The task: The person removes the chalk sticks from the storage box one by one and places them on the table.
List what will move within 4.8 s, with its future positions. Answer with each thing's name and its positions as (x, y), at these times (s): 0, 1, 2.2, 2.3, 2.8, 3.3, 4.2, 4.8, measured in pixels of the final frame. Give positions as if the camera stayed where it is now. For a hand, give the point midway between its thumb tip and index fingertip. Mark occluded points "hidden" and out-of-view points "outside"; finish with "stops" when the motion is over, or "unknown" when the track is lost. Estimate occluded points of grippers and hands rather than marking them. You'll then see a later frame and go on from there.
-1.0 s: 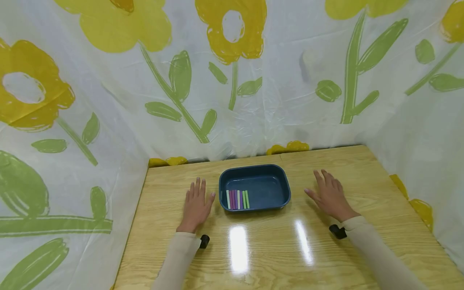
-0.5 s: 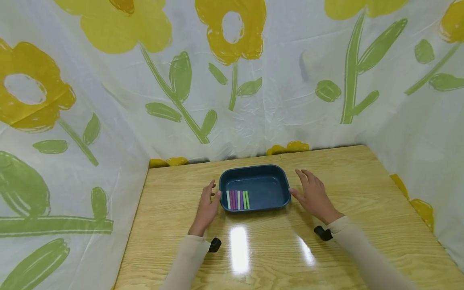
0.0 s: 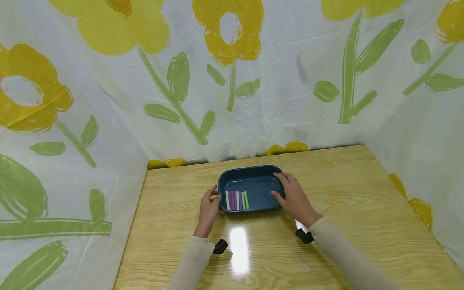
green chalk stick: (246, 200) (246, 200) (247, 200) (247, 200) (247, 199) (249, 193) (290, 179) (307, 189)
right hand: (272, 184) (249, 190) (243, 198) (243, 199) (244, 197) (247, 188) (290, 173) (305, 184)

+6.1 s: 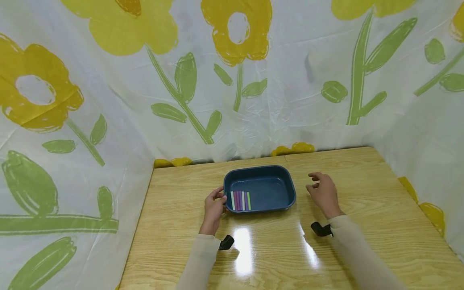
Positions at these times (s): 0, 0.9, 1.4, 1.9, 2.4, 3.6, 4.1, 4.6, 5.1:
green chalk stick: (249, 201) (249, 201) (249, 201) (249, 201) (249, 200) (258, 187) (296, 180) (321, 188) (323, 191)
right hand: (308, 181) (256, 187) (245, 190) (246, 195) (246, 197) (258, 183) (296, 175) (321, 182) (323, 188)

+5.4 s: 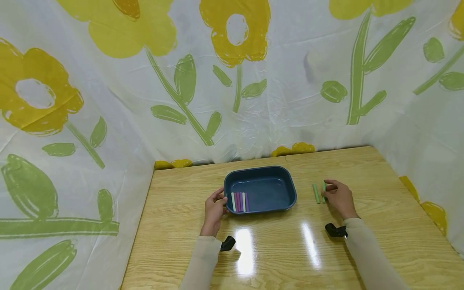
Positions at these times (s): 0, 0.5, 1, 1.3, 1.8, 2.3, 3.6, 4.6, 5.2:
purple chalk stick: (246, 201) (246, 201) (246, 201) (246, 201) (246, 201) (246, 201) (247, 201) (249, 196) (259, 191)
right hand: (324, 188) (319, 181) (294, 177) (275, 182) (252, 189) (244, 191) (245, 201) (247, 196) (258, 185)

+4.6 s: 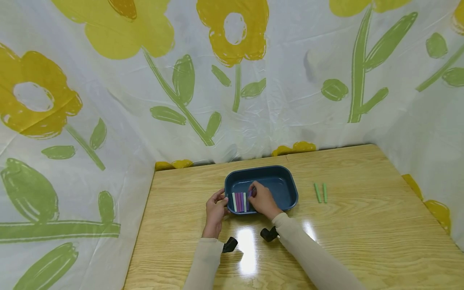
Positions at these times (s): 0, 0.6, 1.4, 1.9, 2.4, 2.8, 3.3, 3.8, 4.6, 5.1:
purple chalk stick: (249, 196) (259, 191) (319, 185) (333, 192) (333, 193) (328, 193) stops
right hand: (248, 196) (259, 185) (320, 178) (334, 185) (333, 187) (332, 187) (313, 181) (289, 180) (260, 185) (247, 187)

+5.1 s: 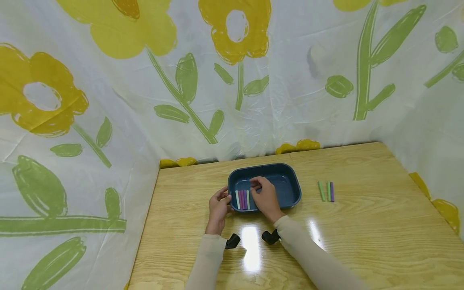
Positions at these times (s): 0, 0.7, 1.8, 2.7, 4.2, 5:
white chalk stick: (248, 200) (248, 200) (248, 200) (251, 191) (335, 186) (339, 191)
right hand: (250, 185) (246, 190) (246, 198) (249, 185) (336, 179) (340, 184)

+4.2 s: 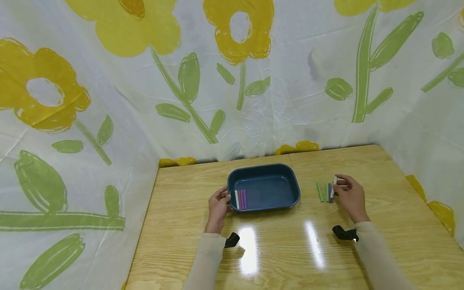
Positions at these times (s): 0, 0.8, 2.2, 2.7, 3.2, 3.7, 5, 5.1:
right hand: (334, 180) (339, 186) (265, 183) (247, 186) (240, 188) (242, 192) (242, 188) (243, 185)

